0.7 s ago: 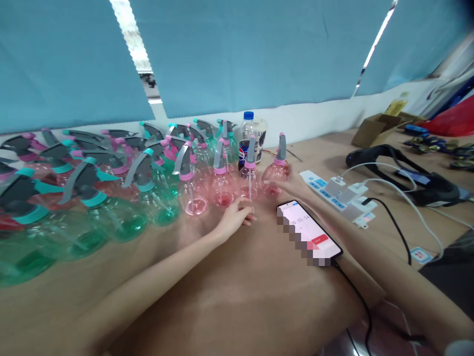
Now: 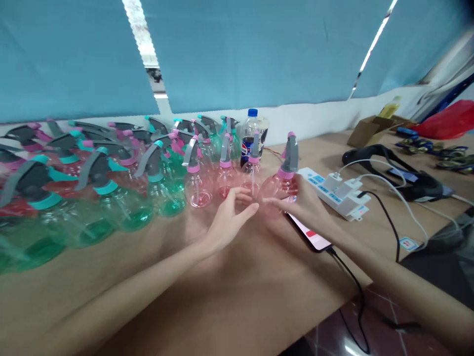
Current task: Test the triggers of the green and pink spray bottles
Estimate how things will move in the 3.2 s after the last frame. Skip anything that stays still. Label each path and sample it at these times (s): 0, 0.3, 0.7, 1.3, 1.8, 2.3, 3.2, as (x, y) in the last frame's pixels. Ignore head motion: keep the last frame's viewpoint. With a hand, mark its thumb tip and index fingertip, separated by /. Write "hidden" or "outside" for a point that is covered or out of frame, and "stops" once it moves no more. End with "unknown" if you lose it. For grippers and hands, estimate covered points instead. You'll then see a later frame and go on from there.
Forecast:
pink spray bottle with grey trigger: (281, 182) (224, 222) (139, 260) (35, 320) (88, 287) (92, 281) (90, 278)
left hand: (257, 206)/(251, 196) (232, 227)/(214, 186) (150, 244)/(145, 213) (57, 280)/(68, 247) (105, 258)/(122, 229) (111, 254)/(124, 236) (105, 254)/(104, 251)
right hand: (268, 200)/(278, 178) (212, 250)/(218, 216) (115, 314)/(146, 253) (134, 307)/(140, 260) (172, 276)/(168, 243) (171, 274)/(165, 243) (172, 271)/(165, 243)

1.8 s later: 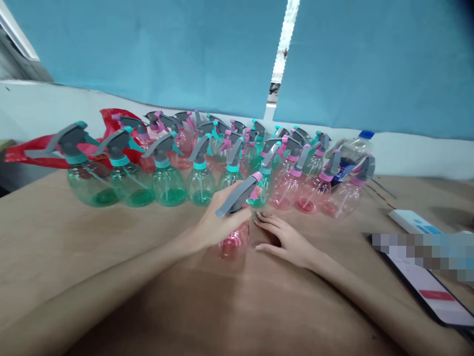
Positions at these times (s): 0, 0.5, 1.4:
left hand: (246, 210)/(260, 193) (250, 209)/(259, 199) (247, 207)/(250, 204)

